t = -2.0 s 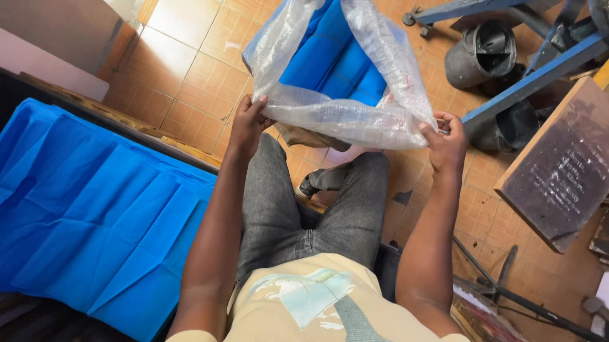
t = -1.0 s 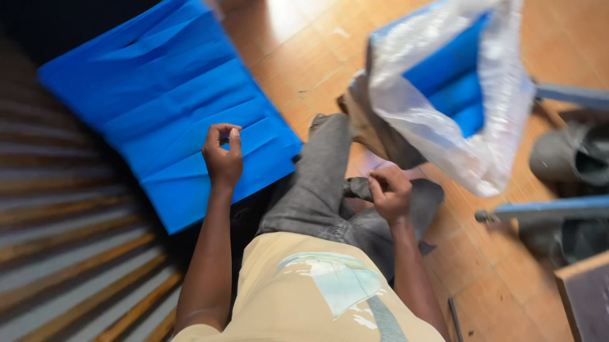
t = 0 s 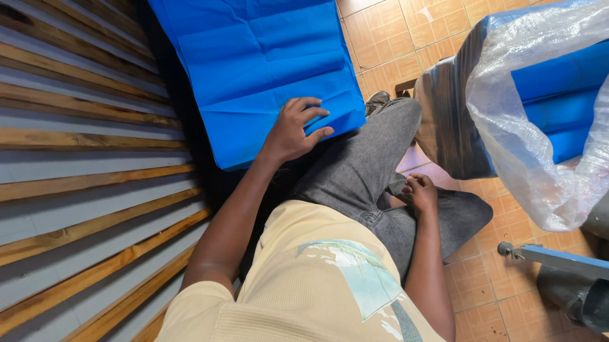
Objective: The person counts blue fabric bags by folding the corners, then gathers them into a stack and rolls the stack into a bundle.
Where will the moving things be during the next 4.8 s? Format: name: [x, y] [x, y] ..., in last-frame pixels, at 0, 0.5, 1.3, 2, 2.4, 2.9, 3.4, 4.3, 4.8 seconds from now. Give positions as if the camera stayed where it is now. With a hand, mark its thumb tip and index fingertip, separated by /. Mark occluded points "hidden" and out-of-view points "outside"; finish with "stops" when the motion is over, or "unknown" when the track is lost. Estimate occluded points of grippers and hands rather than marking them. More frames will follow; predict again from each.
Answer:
left hand: [331, 131]/[328, 114] [314, 102]/[337, 93] [307, 99]/[329, 76] [302, 111]/[326, 70] [321, 100]/[335, 57] [315, 133]/[344, 96] [331, 125]/[331, 94] outside unknown
right hand: [408, 176]/[410, 174] [393, 149]/[394, 145] [359, 129]/[360, 123] [299, 153]/[299, 133] [283, 142]/[288, 137] [276, 164]/[272, 157] [326, 138]/[323, 129] [345, 118]/[345, 126] [335, 119]/[342, 123]

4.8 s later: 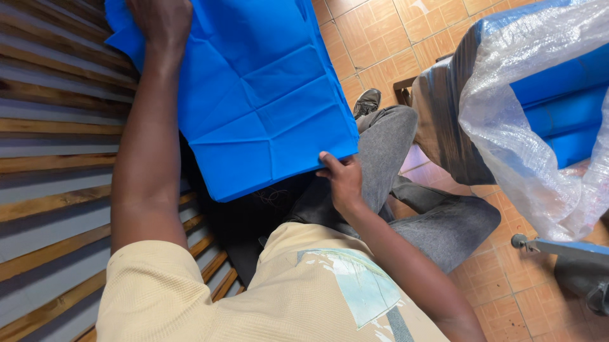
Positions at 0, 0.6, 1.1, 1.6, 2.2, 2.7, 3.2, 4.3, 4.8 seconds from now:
stack of blue fabric bags: [245, 81] [235, 76] [226, 85] stops
right hand: [320, 149]/[329, 151] [328, 146]/[333, 151] [325, 153]/[333, 157] [332, 176]/[324, 169] [354, 149]/[359, 143] [352, 152]/[351, 143] [350, 154]/[355, 146] [341, 151]/[338, 154] [338, 147]/[338, 154]

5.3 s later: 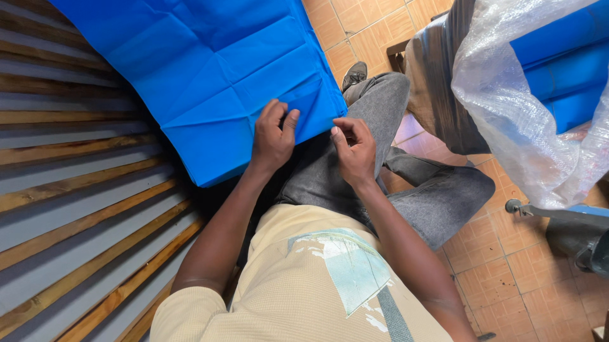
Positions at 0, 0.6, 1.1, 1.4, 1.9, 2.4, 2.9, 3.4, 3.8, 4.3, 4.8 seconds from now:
left hand: [297, 109]/[291, 119] [297, 114]/[309, 120] [322, 140]/[313, 118] [313, 127]/[310, 119] [293, 116]/[309, 120] [321, 141]/[316, 118] [299, 121]/[301, 117] [291, 112]/[293, 112] [286, 109]/[286, 111] [325, 144]/[317, 115] [283, 113]/[286, 118]
right hand: [338, 127]/[335, 120] [334, 137]/[336, 130] [336, 136]/[340, 123] [333, 135]/[334, 123] [337, 135]/[340, 125] [336, 136]/[339, 125] [336, 136]/[339, 126] [334, 136]/[337, 125] stops

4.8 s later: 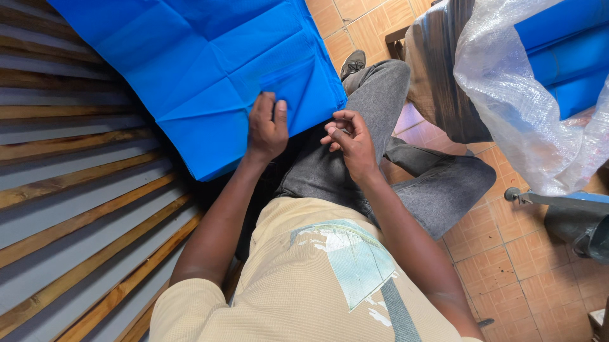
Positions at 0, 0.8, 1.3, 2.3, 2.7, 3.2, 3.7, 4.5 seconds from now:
left hand: [280, 102]/[283, 107] [281, 98]/[278, 106] [286, 110]/[307, 109] [277, 107]/[281, 111] [282, 107]/[305, 116] [320, 126]/[312, 109] [305, 115]/[306, 113] [284, 95]/[282, 110]
right hand: [331, 128]/[335, 114] [334, 124]/[338, 116] [332, 124]/[336, 111] [328, 128]/[332, 111] [332, 127]/[338, 113] [333, 128]/[340, 112] [332, 128]/[337, 115] [323, 131]/[322, 113]

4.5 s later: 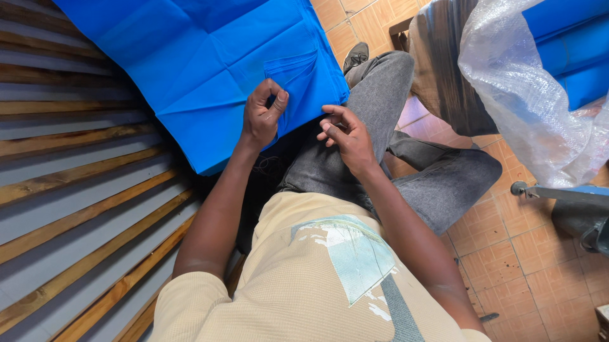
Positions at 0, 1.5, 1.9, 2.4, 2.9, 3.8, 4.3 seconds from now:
left hand: [284, 88]/[282, 104] [286, 102]/[287, 100] [298, 105]/[309, 108] [322, 121]/[313, 102] [321, 123]/[311, 108] [292, 99]/[294, 95] [317, 125]/[317, 101]
right hand: [324, 125]/[324, 107] [324, 128]/[324, 107] [336, 122]/[341, 106] [336, 123]/[339, 108] [329, 126]/[330, 106] [325, 126]/[325, 107] [323, 128]/[323, 106]

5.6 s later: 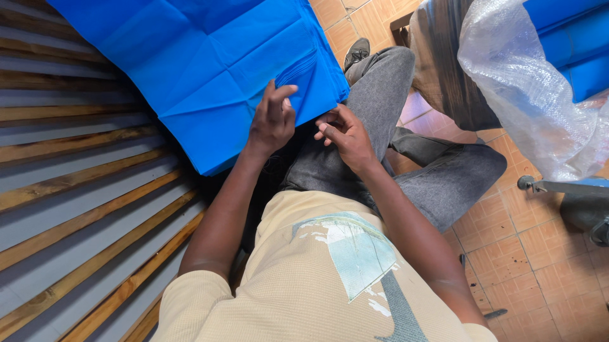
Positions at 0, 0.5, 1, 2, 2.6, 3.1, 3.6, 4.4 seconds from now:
left hand: [284, 101]/[301, 97] [315, 119]/[310, 103] [293, 107]/[294, 105] [319, 116]/[312, 104] [313, 113]/[310, 107] [295, 104]/[304, 101] [320, 121]/[314, 102] [315, 115]/[310, 104]
right hand: [321, 125]/[320, 107] [322, 127]/[322, 104] [324, 125]/[323, 104] [336, 118]/[340, 99] [327, 120]/[329, 101] stops

